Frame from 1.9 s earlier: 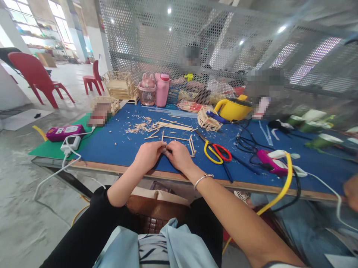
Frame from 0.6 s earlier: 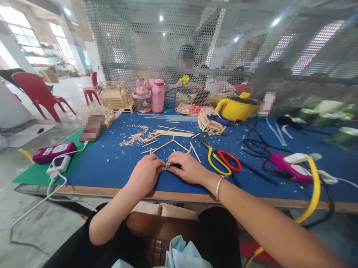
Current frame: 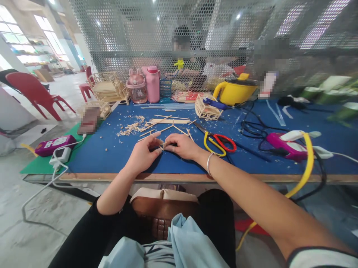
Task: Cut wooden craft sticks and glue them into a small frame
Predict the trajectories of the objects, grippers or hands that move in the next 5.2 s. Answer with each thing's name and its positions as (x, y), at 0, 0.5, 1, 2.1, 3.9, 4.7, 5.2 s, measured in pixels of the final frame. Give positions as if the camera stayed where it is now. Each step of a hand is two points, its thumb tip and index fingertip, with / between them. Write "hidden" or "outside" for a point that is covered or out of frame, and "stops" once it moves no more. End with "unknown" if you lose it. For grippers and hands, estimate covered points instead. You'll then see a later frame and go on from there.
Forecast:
blue hot glue gun: (215, 104) (215, 104) (215, 104) (215, 104) hidden (183, 135) (182, 137)
left hand: (160, 149)/(162, 132) (165, 148)/(163, 132) (163, 145)/(165, 143) (164, 145)/(165, 143) (156, 144)/(159, 146) stops

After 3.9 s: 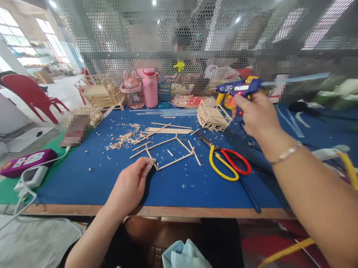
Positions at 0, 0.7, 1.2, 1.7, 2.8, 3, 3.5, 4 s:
blue hot glue gun: hidden (184, 157) (183, 158) (184, 158) (218, 112) (222, 106) (223, 114) (223, 114)
left hand: (149, 166)/(153, 167) (149, 165)/(152, 166) (149, 165)/(152, 165) (149, 166)/(152, 166) (149, 164)/(151, 163) (149, 164)/(152, 164) (152, 165)/(154, 162) (148, 152)/(149, 138)

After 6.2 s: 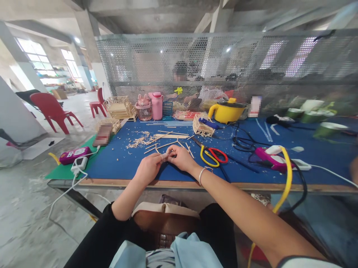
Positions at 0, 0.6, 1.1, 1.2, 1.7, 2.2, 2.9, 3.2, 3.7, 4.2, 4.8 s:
left hand: (161, 160)/(168, 157) (160, 159)/(168, 156) (161, 160)/(163, 153) (161, 161)/(165, 159) (162, 161)/(165, 161) (162, 161)/(165, 160) (161, 161)/(164, 160) (158, 157)/(162, 153) (160, 152)/(164, 152) (148, 146)/(149, 148) (146, 150)/(147, 152)
right hand: (167, 159)/(167, 155) (172, 156)/(169, 153) (171, 157)/(167, 157) (171, 157)/(166, 158) (170, 158)/(165, 159) (170, 158)/(165, 159) (173, 153)/(168, 154) (202, 136)/(199, 131) (206, 121)/(206, 117) (204, 128)/(203, 125) (190, 128)/(187, 124)

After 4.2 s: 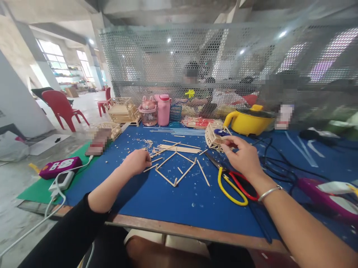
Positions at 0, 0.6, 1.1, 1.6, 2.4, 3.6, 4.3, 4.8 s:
red and yellow handled scissors: (230, 182) (230, 182) (230, 182) (232, 185) (253, 177) (233, 214) (233, 218) (237, 221)
thin wooden craft stick: (156, 160) (153, 165) hidden hidden (172, 170) (190, 184) stops
left hand: (149, 163)/(150, 164) (146, 169)/(146, 170) (134, 171)/(139, 172) unknown
right hand: (224, 145)/(222, 140) (207, 148)/(203, 141) (233, 203)/(225, 187) (244, 197)/(238, 185) (236, 181)/(230, 168) (214, 214)/(210, 187) (213, 217)/(206, 188) (215, 219)/(211, 197)

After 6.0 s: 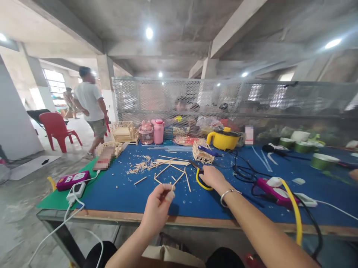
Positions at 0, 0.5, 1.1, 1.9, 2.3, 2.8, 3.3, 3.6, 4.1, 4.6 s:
dark blue handled cutters: (246, 197) (246, 197) (246, 197) (246, 197) (246, 197) (246, 197) (246, 197) (246, 197) (230, 197) (215, 207)
thin wooden craft stick: (172, 189) (161, 211) (172, 179) (168, 183) (169, 179) stops
left hand: (174, 191)/(174, 191) (161, 203)/(161, 197) (153, 190)/(152, 171) (165, 189)/(163, 167) (167, 189)/(164, 168) (167, 188)/(169, 172) (168, 189)/(171, 184) stops
right hand: (202, 173)/(203, 171) (169, 220)/(161, 223) (173, 177)/(172, 180) (166, 176)/(166, 178) (176, 188)/(174, 186) (172, 189)/(169, 187) (172, 188)/(169, 187) (215, 185)/(218, 178) (231, 203)/(234, 189) (222, 214)/(216, 198)

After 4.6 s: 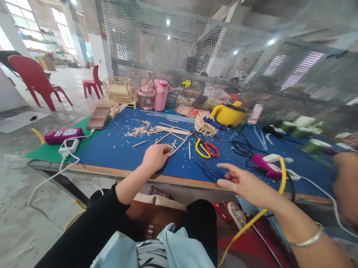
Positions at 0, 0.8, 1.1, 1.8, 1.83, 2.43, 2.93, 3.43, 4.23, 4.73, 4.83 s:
dark blue handled cutters: (215, 173) (193, 154) (192, 136) (176, 137) (176, 137) (186, 129) (210, 129) (209, 154) (209, 157) (210, 159) (211, 159)
thin wooden craft stick: (173, 146) (174, 144) (174, 145) (173, 148) (173, 148) (172, 143) (165, 137) (181, 141) (183, 143) (182, 146) (182, 146)
left hand: (171, 153)/(173, 150) (171, 153)/(174, 151) (172, 153)/(174, 151) (171, 152)/(173, 150) (171, 151)/(173, 150) (170, 145)/(172, 143) (168, 142)/(169, 145) (183, 147)/(181, 153) (188, 155)/(183, 152) (183, 150)/(174, 152) (184, 150)/(177, 151)
right hand: (221, 180)/(216, 167) (205, 168)/(192, 149) (187, 148)/(185, 138) (176, 144)/(172, 133) (176, 145)/(172, 133) (175, 139)/(175, 127) (192, 144)/(189, 136) (209, 170)/(192, 148) (207, 172)/(190, 155) (208, 174)/(190, 158) (208, 175)/(189, 158)

